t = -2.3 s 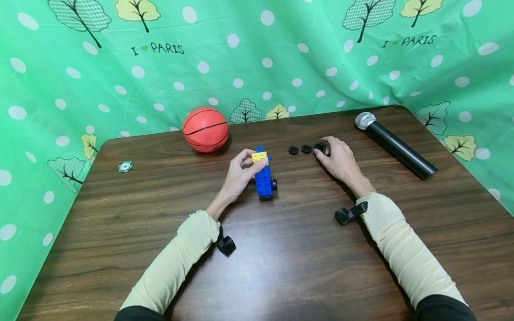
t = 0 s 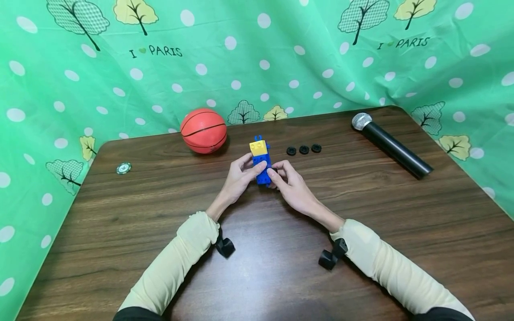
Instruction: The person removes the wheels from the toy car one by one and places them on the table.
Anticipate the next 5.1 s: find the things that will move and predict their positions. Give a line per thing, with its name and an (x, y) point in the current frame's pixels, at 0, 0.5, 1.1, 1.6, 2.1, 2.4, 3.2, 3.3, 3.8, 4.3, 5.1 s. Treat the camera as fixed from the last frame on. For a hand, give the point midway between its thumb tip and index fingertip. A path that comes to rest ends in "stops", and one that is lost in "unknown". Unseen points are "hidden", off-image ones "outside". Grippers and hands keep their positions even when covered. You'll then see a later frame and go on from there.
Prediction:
black toy wheel: hidden hidden hidden hidden (298, 167) (286, 166) (285, 163) (286, 163) (299, 158) (312, 153) (330, 145)
right hand: (278, 169) (278, 169) (279, 169) (279, 170) (291, 165) (286, 164) (291, 162) (292, 162) (305, 158) (318, 152) (337, 144)

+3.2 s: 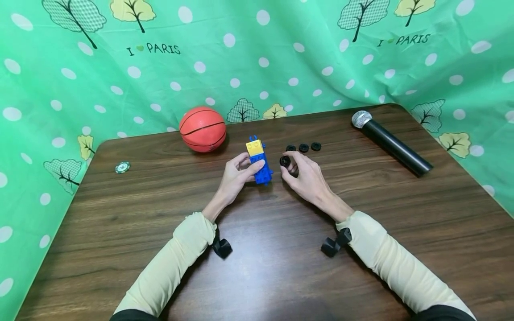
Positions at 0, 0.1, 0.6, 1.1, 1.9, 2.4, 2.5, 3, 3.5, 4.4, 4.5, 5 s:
blue and yellow toy car: (259, 161) (259, 161) (259, 161) (260, 162) (260, 162) (259, 162) (259, 162) (260, 162) (260, 162) (262, 184) (261, 183) (264, 178)
black toy wheel: (285, 161) (285, 161) (298, 157) (312, 151) (330, 144) stops
left hand: (268, 158) (269, 158) (268, 158) (269, 159) (269, 160) (269, 160) (268, 160) (268, 161) (269, 160) (271, 180) (269, 179) (253, 178)
right hand: (291, 161) (292, 160) (305, 156) (318, 151) (336, 142) (336, 143) (336, 144) (336, 144) (339, 136) (284, 179) (285, 181) (289, 179)

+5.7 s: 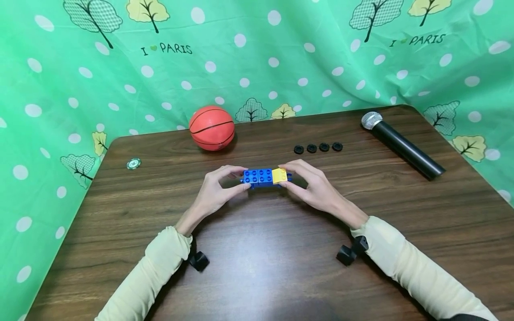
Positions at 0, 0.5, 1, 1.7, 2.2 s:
blue and yellow toy car: (266, 177) (255, 170) (249, 166) stops
left hand: (255, 179) (245, 170) (241, 167) stops
right hand: (289, 177) (277, 168) (270, 162) stops

